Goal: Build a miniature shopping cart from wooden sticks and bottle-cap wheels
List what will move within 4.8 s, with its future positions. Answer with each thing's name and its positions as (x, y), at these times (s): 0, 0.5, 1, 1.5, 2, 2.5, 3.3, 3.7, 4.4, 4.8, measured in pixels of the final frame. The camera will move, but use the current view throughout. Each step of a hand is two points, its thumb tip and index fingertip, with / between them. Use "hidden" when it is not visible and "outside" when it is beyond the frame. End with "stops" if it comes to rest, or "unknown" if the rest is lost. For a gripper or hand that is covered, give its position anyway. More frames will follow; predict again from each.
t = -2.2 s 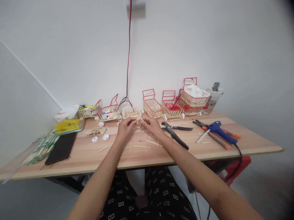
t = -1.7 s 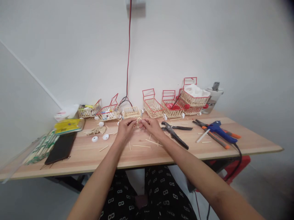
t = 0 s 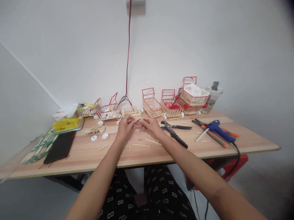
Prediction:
left hand: (138, 121)/(134, 121) (136, 121)/(139, 118) stops

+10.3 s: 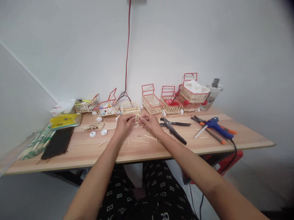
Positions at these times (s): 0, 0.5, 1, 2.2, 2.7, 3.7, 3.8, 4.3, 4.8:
small joined wooden stick piece (cart handle): (137, 115) (138, 115) (137, 115) (138, 114) (138, 115) (138, 118) (138, 118) (137, 121) (136, 120)
right hand: (139, 118)/(140, 119) (139, 118)/(140, 120) (139, 118)/(139, 121) (139, 118)/(140, 119) (139, 118)/(140, 119) (139, 120)/(139, 121) (138, 121)/(138, 122) (137, 123)/(136, 124) (137, 123)/(137, 125)

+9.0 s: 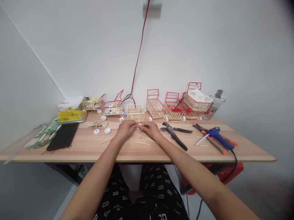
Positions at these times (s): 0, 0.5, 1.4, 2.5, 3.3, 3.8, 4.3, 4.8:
small joined wooden stick piece (cart handle): (139, 125) (140, 125) (139, 125) (142, 103) stops
left hand: (136, 126)/(139, 125) (136, 125)/(139, 124) (136, 126)/(139, 125) (139, 102)/(143, 103) (139, 100)/(143, 101) stops
right hand: (141, 128)/(141, 130) (141, 128)/(141, 130) (140, 128)/(140, 130) (144, 105)/(144, 108) stops

